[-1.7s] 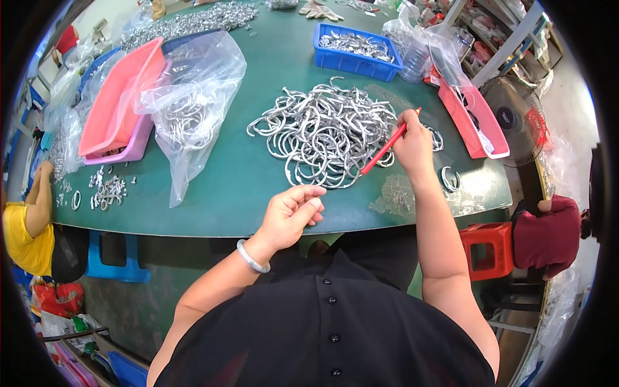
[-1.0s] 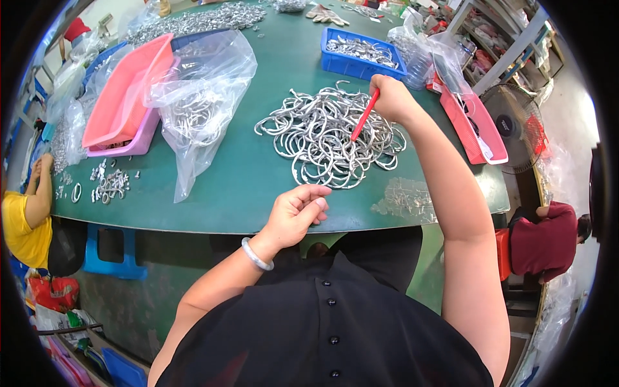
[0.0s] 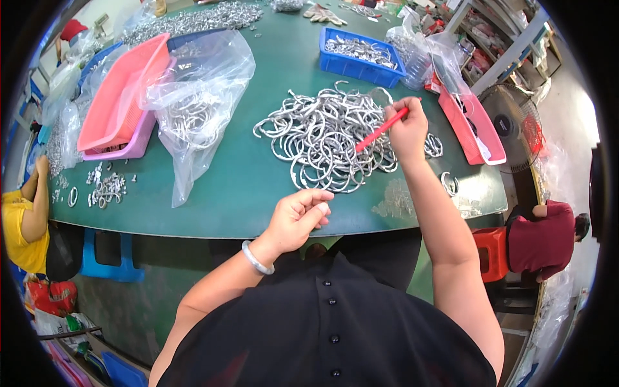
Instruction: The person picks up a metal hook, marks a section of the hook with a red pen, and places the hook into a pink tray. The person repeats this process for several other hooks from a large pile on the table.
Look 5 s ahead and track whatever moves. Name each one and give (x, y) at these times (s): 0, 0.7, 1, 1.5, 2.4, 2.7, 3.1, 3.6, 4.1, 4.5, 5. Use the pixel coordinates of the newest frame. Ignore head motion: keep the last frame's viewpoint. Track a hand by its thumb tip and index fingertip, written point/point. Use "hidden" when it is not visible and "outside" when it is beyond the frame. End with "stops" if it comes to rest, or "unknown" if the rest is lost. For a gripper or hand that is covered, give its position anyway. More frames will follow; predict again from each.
red pen: (382, 130) (383, 135) (395, 137) (379, 114) (359, 185) (378, 209) (373, 213) (369, 221) (366, 233) (366, 232) (365, 227)
curved metal hook: (381, 93) (373, 89) (382, 92) (362, 78) (342, 207) (333, 197) (333, 203) (333, 205) (328, 203) (326, 205) (331, 197)
left hand: (322, 204)/(330, 195) (320, 206)/(328, 197) (321, 206)/(329, 196) (319, 205)/(327, 195) (327, 183)/(331, 184) (307, 177)/(316, 181) (312, 186)/(318, 191) (316, 199)/(319, 194) (308, 197)/(313, 188) stops
right hand: (385, 107)/(392, 108) (383, 107)/(391, 109) (390, 110)/(399, 111) (373, 93)/(381, 93) (360, 162)/(358, 159) (364, 183)/(367, 180) (353, 190)/(361, 187) (354, 194)/(361, 190) (354, 215)/(363, 214) (353, 214)/(361, 212) (356, 203)/(366, 203)

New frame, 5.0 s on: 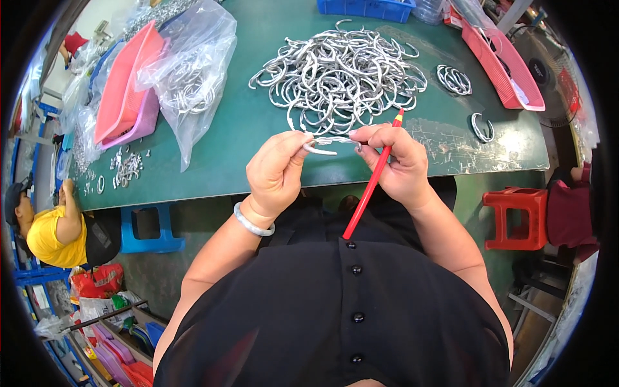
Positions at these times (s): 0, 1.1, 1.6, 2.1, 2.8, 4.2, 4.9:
red pen: (375, 175) (378, 171) (364, 170) (368, 180) (375, 169) stops
curved metal hook: (331, 141) (334, 150) (333, 150) (328, 150) (268, 137) hidden hidden
curved metal hook: hidden hidden hidden hidden hidden (283, 46) (297, 58)
left hand: (307, 146)/(307, 136) (307, 136)/(315, 138) (310, 135)/(317, 139) (309, 134)/(317, 136) (276, 110)/(284, 115) (273, 51)/(272, 49) (280, 68)/(284, 67)
right hand: (363, 146)/(373, 146) (359, 141)/(366, 134) (351, 146)/(363, 137) (351, 153)/(358, 143) (366, 146)/(367, 138) stops

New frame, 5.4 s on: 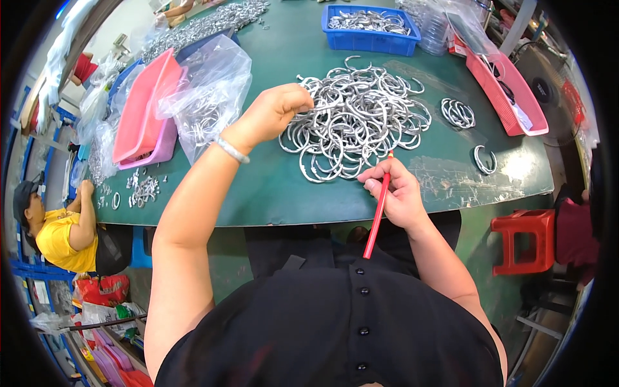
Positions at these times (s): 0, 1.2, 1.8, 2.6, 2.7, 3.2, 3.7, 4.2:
red pen: (380, 206) (366, 193) (374, 195) (394, 199) (394, 199) (394, 201) (384, 206) (391, 209)
curved metal hook: (311, 108) (344, 192) (344, 200) (355, 194) (353, 195) (352, 194) (352, 193) (357, 186)
left hand: (302, 110)/(309, 107) (323, 166)/(335, 152) (317, 164)/(326, 147) (331, 178)/(339, 185) (329, 175)/(338, 185) (327, 171)/(335, 183) (328, 169)/(335, 182) (343, 194)/(340, 186)
right hand: (370, 180)/(372, 178) (363, 169)/(365, 161) (363, 171)/(361, 162) (377, 169)/(380, 162) (377, 170)/(378, 162) (374, 172)/(375, 167) (369, 184)/(375, 174) (372, 186)/(383, 170)

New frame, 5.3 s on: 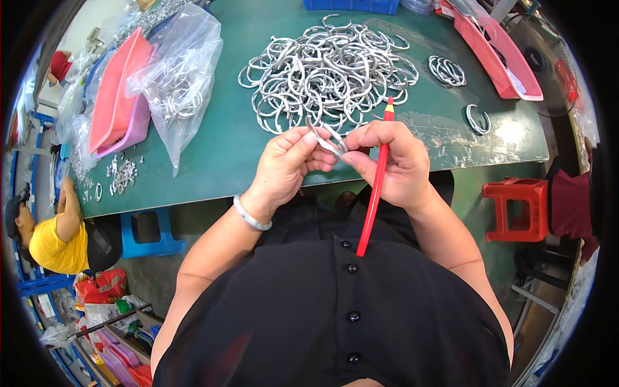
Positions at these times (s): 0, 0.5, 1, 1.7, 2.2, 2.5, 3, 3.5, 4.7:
red pen: (378, 177) (380, 168) (385, 162) (382, 163) (382, 162) (382, 163) (383, 164) (384, 164) (413, 164)
curved metal hook: (329, 143) (293, 147) (282, 143) hidden hidden hidden hidden hidden hidden
curved metal hook: hidden (240, 78) (240, 78) (240, 78) (254, 67) (244, 64) (246, 55) (265, 61) (341, 144)
left hand: (311, 132)/(326, 134) (307, 132)/(318, 145) (286, 122)/(298, 132) (179, 41)/(171, 42) (257, 58)/(255, 71) (243, 57)/(240, 64) (247, 55)/(238, 62) (270, 60)/(264, 72) (313, 119)/(316, 134)
right hand: (349, 155)/(359, 142) (357, 139)/(364, 130) (361, 137)/(369, 130) (361, 136)/(368, 130) (360, 136)/(367, 130) (359, 136)/(366, 130) (360, 136)/(367, 130) (361, 135)/(368, 131) (368, 128)/(362, 128)

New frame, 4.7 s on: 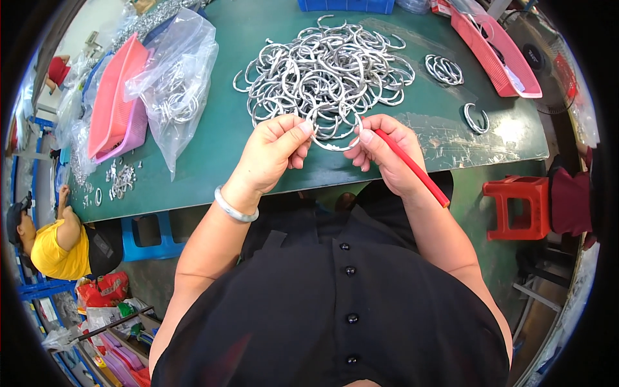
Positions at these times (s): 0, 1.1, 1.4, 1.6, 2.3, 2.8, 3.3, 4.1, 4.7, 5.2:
red pen: (410, 166) (391, 176) (384, 177) (383, 176) (379, 177) (373, 179) (426, 159) (419, 171) (417, 166) (416, 167)
curved metal hook: (336, 147) (335, 147) (337, 147) (338, 147) (341, 137) (339, 143) (342, 156) stops
left hand: (308, 122)/(312, 137) (320, 139)/(310, 149) (321, 143)/(314, 147) (321, 145)/(314, 148) (314, 154)/(317, 145) (319, 154)/(325, 156) (328, 163)/(326, 166) stops
right hand: (364, 130)/(358, 130) (352, 147)/(350, 136) (349, 152)/(351, 136) (349, 150)/(355, 135) (360, 142)/(369, 138) (365, 157)/(364, 146) (380, 147)/(378, 134) (371, 163)/(381, 167) (372, 160)/(380, 162) (370, 160)/(379, 163)

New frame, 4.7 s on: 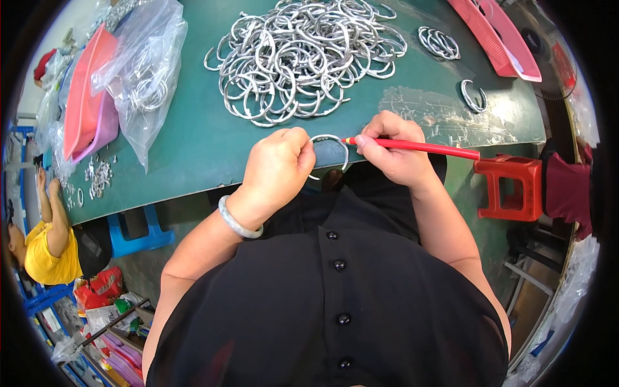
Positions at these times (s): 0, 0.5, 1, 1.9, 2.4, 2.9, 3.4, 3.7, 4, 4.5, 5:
red pen: (411, 146) (410, 147) (410, 145) (410, 143) (420, 138) (407, 158) (412, 154) (405, 162) (398, 171) (422, 138) (450, 115)
curved metal hook: (329, 137) (329, 137) (329, 137) (328, 135) (327, 134) (329, 126) (328, 121) (324, 118) (324, 123) (335, 146) (370, 105)
right hand: (361, 139)/(369, 141) (358, 139)/(368, 142) (359, 139)/(369, 141) (359, 138)/(368, 140) (372, 127)/(374, 129) (357, 143)/(361, 118) (360, 136)/(365, 112) (366, 136)/(370, 110) (363, 143)/(366, 126) (368, 121)/(371, 100) (399, 83)/(402, 68)

